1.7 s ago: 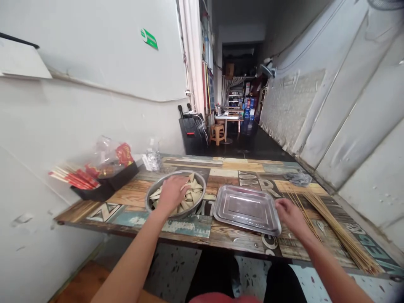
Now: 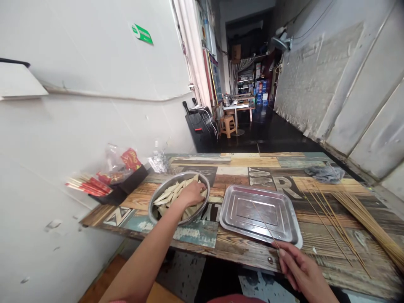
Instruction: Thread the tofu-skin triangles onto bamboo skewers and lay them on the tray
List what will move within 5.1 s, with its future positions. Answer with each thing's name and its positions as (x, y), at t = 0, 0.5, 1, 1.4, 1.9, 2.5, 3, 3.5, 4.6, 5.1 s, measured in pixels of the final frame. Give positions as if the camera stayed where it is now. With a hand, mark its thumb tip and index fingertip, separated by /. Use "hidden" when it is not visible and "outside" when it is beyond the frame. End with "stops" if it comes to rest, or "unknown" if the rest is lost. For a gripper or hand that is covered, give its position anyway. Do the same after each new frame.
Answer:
bamboo skewer: (273, 239) (273, 241) (268, 238) (255, 232) (258, 229) (257, 229) (256, 229) (256, 231) (256, 230) (261, 227)
tofu-skin triangle: hidden hidden (181, 187) (194, 179) (234, 189) (238, 194) (238, 195) (240, 198) (245, 201) (255, 210)
left hand: (203, 198)/(206, 191) (192, 179)/(191, 178) (183, 186)/(186, 180) (202, 188)/(201, 178) (232, 190)/(231, 186) (234, 193)/(233, 192) (234, 195)/(234, 194) (237, 197)/(237, 196) (243, 198)/(245, 200) (252, 206)/(255, 209)
right hand: (280, 249)/(271, 242) (279, 251)/(270, 245) (274, 248)/(265, 244) (262, 244)/(255, 240) (268, 247)/(259, 237) (267, 246)/(258, 235) (267, 246)/(258, 235) (264, 245)/(255, 237) (263, 244)/(254, 234) (265, 240)/(256, 233)

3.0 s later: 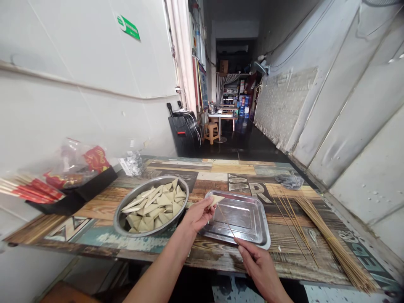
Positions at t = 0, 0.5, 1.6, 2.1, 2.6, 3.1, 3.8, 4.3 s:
bamboo skewer: (232, 232) (231, 234) (231, 233) (236, 230) (242, 231) (246, 233) (241, 238) (241, 243)
tofu-skin triangle: (217, 200) (219, 203) (223, 206) (231, 214) (241, 221) (244, 224) (238, 230) (238, 234)
tofu-skin triangle: hidden hidden hidden hidden hidden hidden (204, 197) (221, 202)
left hand: (213, 200)/(213, 199) (216, 202)/(216, 201) (221, 203)/(223, 205) (229, 210)/(232, 213) (217, 212)/(216, 202) (175, 209)/(181, 210) (203, 199)/(202, 194) (217, 202)/(218, 197)
right hand: (240, 248)/(233, 238) (237, 248)/(230, 241) (237, 246)/(229, 238) (238, 242)/(231, 236) (243, 234)/(240, 238) (247, 238)/(242, 237) (244, 245)/(238, 244) (246, 250)/(239, 249)

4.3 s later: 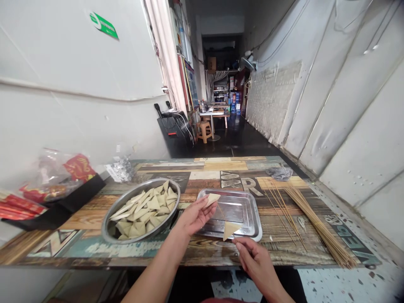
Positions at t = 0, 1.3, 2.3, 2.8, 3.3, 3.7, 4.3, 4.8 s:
tofu-skin triangle: (230, 229) (230, 230) (232, 230) (230, 232) (228, 236) (228, 236) (227, 235) (224, 235)
tofu-skin triangle: (212, 199) (212, 207) (211, 204) (212, 202) (212, 203) (212, 203) (215, 206) (214, 209)
left hand: (208, 200)/(209, 195) (212, 202)/(212, 195) (218, 208)/(212, 196) (212, 203)/(215, 203) (210, 203)/(212, 203) (210, 203)/(212, 203) (214, 205)/(218, 207) (213, 205)/(215, 204)
right hand: (237, 243)/(231, 243) (237, 245)/(231, 242) (237, 245)/(232, 244) (238, 246)/(231, 246) (237, 248)/(230, 249) (236, 249)/(229, 249) (235, 248)/(228, 248) (232, 249)/(225, 248)

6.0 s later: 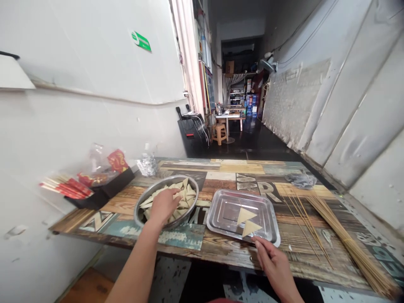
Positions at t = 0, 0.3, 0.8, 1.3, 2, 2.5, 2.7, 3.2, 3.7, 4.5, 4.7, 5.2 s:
bamboo skewer: (253, 235) (252, 233) (254, 236) (251, 238) (249, 241) (245, 246) (244, 247) (244, 245) (244, 245) (245, 243) stops
tofu-skin triangle: (250, 228) (249, 227) (251, 229) (249, 232) (246, 235) (241, 241) (241, 242) (241, 240) (241, 239) (242, 237) stops
tofu-skin triangle: (244, 216) (244, 215) (246, 217) (244, 219) (240, 222) (235, 228) (234, 229) (234, 227) (234, 227) (236, 224) stops
tofu-skin triangle: hidden hidden (197, 181) (226, 200) (225, 209) (225, 207) (225, 207) (226, 206) (226, 207) (230, 206) stops
left hand: (180, 195)/(181, 191) (193, 197)/(193, 192) (197, 181)/(198, 183) (224, 200)/(227, 196) (227, 206)/(230, 201) (225, 199)/(228, 201) (225, 201)/(229, 201) (225, 200)/(230, 200) (226, 200)/(230, 200) (229, 204)/(230, 203) (230, 204)/(230, 202) (231, 205)/(233, 204)
right hand: (256, 243)/(251, 239) (255, 242)/(250, 239) (256, 244)/(250, 239) (257, 249)/(249, 244) (254, 251)/(246, 247) (250, 255)/(242, 252) (249, 255)/(241, 253) (250, 255)/(242, 251) (249, 254)/(242, 251) (249, 252)/(242, 250) (249, 253)/(241, 251) (249, 252)/(243, 248)

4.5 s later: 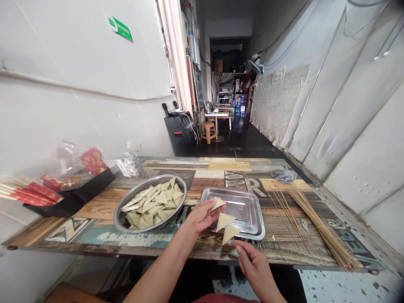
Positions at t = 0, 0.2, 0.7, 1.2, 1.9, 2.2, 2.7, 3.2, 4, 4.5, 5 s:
bamboo skewer: (232, 237) (232, 237) (232, 236) (233, 234) (232, 234) (232, 234) (232, 234) (235, 232) (240, 229) (235, 232) (236, 233)
tofu-skin triangle: (229, 232) (230, 232) (229, 231) (231, 227) (229, 228) (226, 227) (226, 223) (230, 217) (235, 218) (231, 222) (231, 223)
tofu-skin triangle: (223, 221) (224, 220) (224, 219) (226, 215) (225, 216) (222, 215) (222, 213) (225, 205) (231, 203) (226, 208) (226, 212)
tofu-skin triangle: (218, 203) (218, 203) (221, 204) (223, 203) (221, 205) (218, 204) (219, 202) (221, 197) (226, 194) (222, 198) (222, 199)
left hand: (217, 201)/(218, 200) (218, 201)/(217, 200) (219, 202)/(221, 201) (222, 201)/(224, 201) (220, 200)/(222, 199) (217, 200)/(219, 199) (219, 199)/(221, 198) (230, 209)/(230, 210) (229, 204)/(232, 206) (226, 203)/(227, 204) (219, 197)/(223, 200)
right hand: (236, 246)/(229, 245) (236, 246)/(228, 246) (236, 246)/(230, 242) (237, 242)/(230, 238) (236, 244)/(232, 238) (240, 251)/(234, 247) (239, 248)/(232, 244) (239, 240)/(233, 236) (242, 238)/(236, 234) (239, 243)/(232, 240) (241, 244)/(235, 241)

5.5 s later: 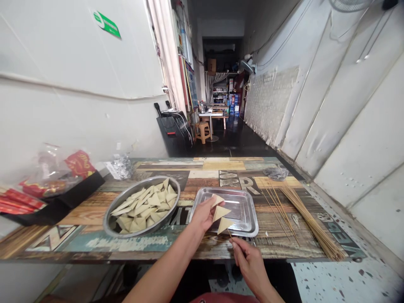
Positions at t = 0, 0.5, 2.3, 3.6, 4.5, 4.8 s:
bamboo skewer: (229, 232) (235, 231) (246, 225) stops
tofu-skin triangle: (224, 224) (230, 223) (242, 214) stops
tofu-skin triangle: (220, 213) (226, 212) (240, 206) stops
tofu-skin triangle: (217, 200) (221, 202) (237, 199) stops
bamboo skewer: hidden hidden (282, 209) (224, 231) (222, 229) (221, 228)
left hand: (217, 197)/(218, 198) (213, 195)/(217, 199) (159, 199)/(161, 198) (207, 200)/(211, 200) stops
right hand: (234, 243)/(227, 242) (239, 241)/(234, 239) (281, 212)/(286, 217) (223, 239)/(222, 229) (228, 240)/(220, 230) (228, 240)/(220, 230)

